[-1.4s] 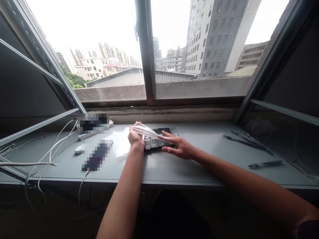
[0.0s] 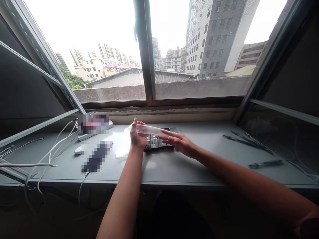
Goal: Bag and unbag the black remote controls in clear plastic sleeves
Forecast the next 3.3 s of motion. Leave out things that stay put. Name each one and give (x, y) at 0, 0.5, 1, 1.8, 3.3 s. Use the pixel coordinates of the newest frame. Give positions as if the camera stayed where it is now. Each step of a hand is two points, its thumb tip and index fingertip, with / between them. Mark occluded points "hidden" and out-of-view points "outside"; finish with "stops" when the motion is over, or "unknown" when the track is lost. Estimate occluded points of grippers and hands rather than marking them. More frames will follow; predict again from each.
clear plastic sleeve: (150, 130) (148, 127) (144, 125) (143, 128) (143, 129)
black remote control: (169, 137) (169, 137) (169, 137) (174, 129) (172, 130)
left hand: (137, 119)/(138, 121) (153, 123)/(153, 124) (134, 122)/(136, 122) (133, 124)/(139, 123) (133, 124)/(139, 123)
right hand: (169, 138)/(160, 130) (171, 135)/(160, 128) (167, 155)/(161, 138) (176, 127)/(173, 128) (174, 129)/(172, 129)

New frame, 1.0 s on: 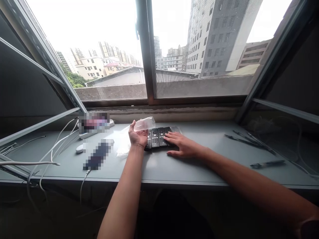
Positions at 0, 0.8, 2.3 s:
black remote control: (170, 136) (175, 128) (173, 129)
right hand: (168, 154)/(162, 137) (177, 126)/(174, 127) (175, 128)/(173, 129)

